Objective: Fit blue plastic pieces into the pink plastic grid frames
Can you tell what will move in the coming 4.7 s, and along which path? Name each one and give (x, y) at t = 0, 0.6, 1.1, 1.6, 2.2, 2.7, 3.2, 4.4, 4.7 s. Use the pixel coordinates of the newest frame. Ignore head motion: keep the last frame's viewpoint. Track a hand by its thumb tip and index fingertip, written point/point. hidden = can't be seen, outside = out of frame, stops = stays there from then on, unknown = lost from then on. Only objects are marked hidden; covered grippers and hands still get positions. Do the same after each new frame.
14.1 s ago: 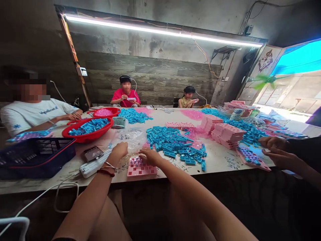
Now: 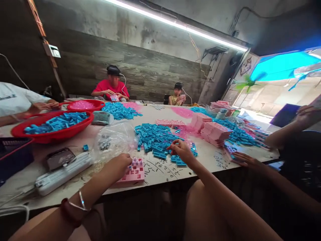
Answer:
pink plastic grid frame: (132, 171) (137, 173) (141, 175) (139, 179) stops
right hand: (172, 147)/(173, 146) (157, 161)/(158, 159) (155, 168)/(152, 166) (143, 173)/(141, 170) (142, 174)/(141, 171) (143, 172)/(140, 174) (144, 173)/(141, 170) (142, 172)/(141, 175) (142, 171)/(142, 175)

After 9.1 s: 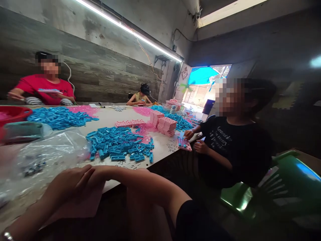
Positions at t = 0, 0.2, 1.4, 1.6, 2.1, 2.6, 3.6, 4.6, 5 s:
pink plastic grid frame: hidden (78, 197) (87, 188) (87, 188) (87, 189) (77, 191) (84, 183) (85, 185) (84, 187)

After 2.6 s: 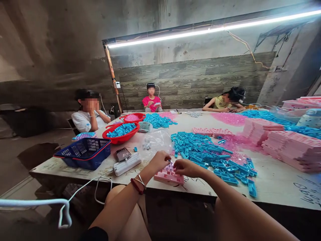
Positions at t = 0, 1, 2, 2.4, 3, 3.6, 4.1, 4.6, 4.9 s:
left hand: (168, 162)/(172, 161) (174, 169)/(177, 173) (172, 168)/(175, 168) (172, 168)/(174, 167) (174, 167)/(177, 165) (176, 169)/(177, 165) (176, 169)/(176, 166) (175, 168)/(177, 166) (176, 169)/(177, 163)
right hand: (179, 172)/(175, 170) (189, 161)/(184, 158) (183, 168)/(178, 165) (178, 169)/(174, 167) (177, 170)/(175, 171) stops

